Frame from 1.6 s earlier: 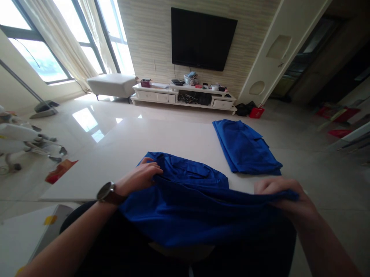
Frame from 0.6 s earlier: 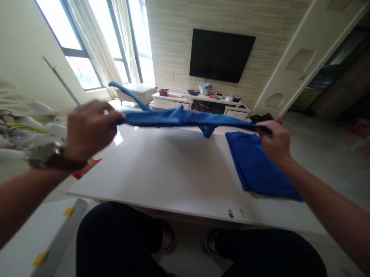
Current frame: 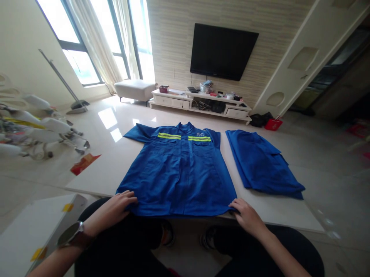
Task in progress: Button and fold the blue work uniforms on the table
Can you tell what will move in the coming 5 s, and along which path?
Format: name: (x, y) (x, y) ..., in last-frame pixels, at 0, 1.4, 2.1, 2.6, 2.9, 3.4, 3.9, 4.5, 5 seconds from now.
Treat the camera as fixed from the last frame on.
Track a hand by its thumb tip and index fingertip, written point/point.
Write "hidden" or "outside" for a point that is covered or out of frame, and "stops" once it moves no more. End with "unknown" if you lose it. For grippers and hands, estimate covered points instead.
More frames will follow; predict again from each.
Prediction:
left hand: (124, 208)/(138, 205) (165, 216)/(166, 221) (169, 210)/(171, 212) (169, 208)/(173, 211) (170, 208)/(173, 211) (167, 212)/(169, 220) (169, 215)/(173, 216) (128, 201)/(143, 180) (132, 203)/(147, 188)
right hand: (236, 211)/(227, 209) (171, 213)/(173, 215) (173, 208)/(173, 210) (174, 207)/(174, 210) (174, 207)/(174, 210) (176, 205)/(174, 208) (177, 206)/(175, 209) (198, 216)/(196, 206) (225, 217)/(223, 214)

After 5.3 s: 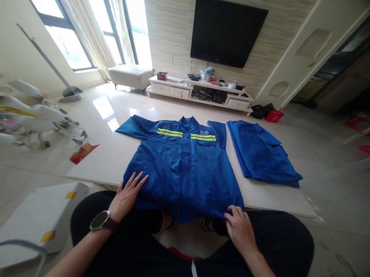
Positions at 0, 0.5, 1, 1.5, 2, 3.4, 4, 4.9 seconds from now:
blue work jacket with yellow reflective stripes: (183, 167) (186, 168) (182, 164) (182, 162) (182, 163) (183, 164) (185, 165) (191, 167)
right hand: (229, 218)/(223, 217) (223, 224)/(221, 223) (209, 169)/(206, 169) (187, 138)/(183, 137) (186, 136)/(183, 137) (188, 137)/(185, 139) (239, 141)/(234, 142) (222, 162)/(221, 158)

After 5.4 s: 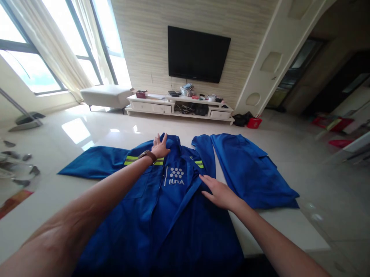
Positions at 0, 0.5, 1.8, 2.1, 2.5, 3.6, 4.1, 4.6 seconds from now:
blue work jacket with yellow reflective stripes: (171, 200) (162, 200) (166, 172) (159, 173) (162, 172) (161, 174) stops
left hand: (170, 149)/(166, 133) (132, 249)/(142, 202) (153, 176)/(157, 155) (150, 224)/(154, 213) (148, 210)/(151, 210) (149, 213)/(152, 212) (150, 215)/(152, 215) (149, 214)/(155, 215)
right hand: (204, 191)/(199, 175) (209, 252)/(190, 209) (199, 177)/(187, 161) (191, 209)/(190, 204) (188, 219)/(190, 216) (199, 221)/(201, 217) (194, 208)/(194, 211) (190, 201)/(192, 198)

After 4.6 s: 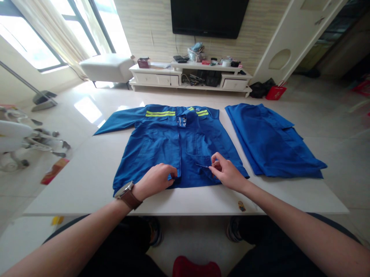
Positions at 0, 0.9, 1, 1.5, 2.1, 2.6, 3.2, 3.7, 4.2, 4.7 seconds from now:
left hand: (171, 179)/(176, 179) (181, 177)/(181, 182) (183, 177)/(183, 182) (186, 180)/(188, 183) (188, 180)/(186, 184) (187, 181)/(190, 183) (188, 181)/(186, 187) (188, 181)/(190, 185) (188, 182)/(188, 187) (190, 184)/(193, 187)
right hand: (210, 168)/(212, 166) (203, 178)/(201, 176) (202, 177)/(199, 178) (197, 181)/(194, 183) (197, 181)/(197, 184) (197, 181)/(197, 184) (196, 180)/(200, 187) (196, 181)/(200, 187) (196, 179)/(200, 187) (196, 179)/(198, 184)

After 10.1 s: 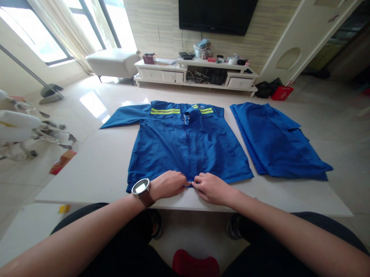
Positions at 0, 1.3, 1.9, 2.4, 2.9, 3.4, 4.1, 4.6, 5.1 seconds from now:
blue work jacket with yellow reflective stripes: (187, 142) (187, 145) (185, 164) (184, 167) (184, 184) (181, 183) (183, 186) (184, 193) (184, 190)
left hand: (184, 186)/(186, 188) (171, 174)/(177, 167) (171, 218)/(169, 214) (169, 196)/(181, 174) (173, 209)/(175, 202) (169, 173)/(175, 163) (171, 189)/(177, 176) (174, 185)/(176, 181) (174, 164)/(178, 158)
right hand: (198, 190)/(194, 187) (202, 189)/(201, 174) (215, 228)/(205, 214) (221, 187)/(214, 178) (238, 234)/(229, 229) (189, 166)/(187, 156) (236, 150)/(237, 139) (215, 158)/(201, 151) (220, 114)/(222, 117)

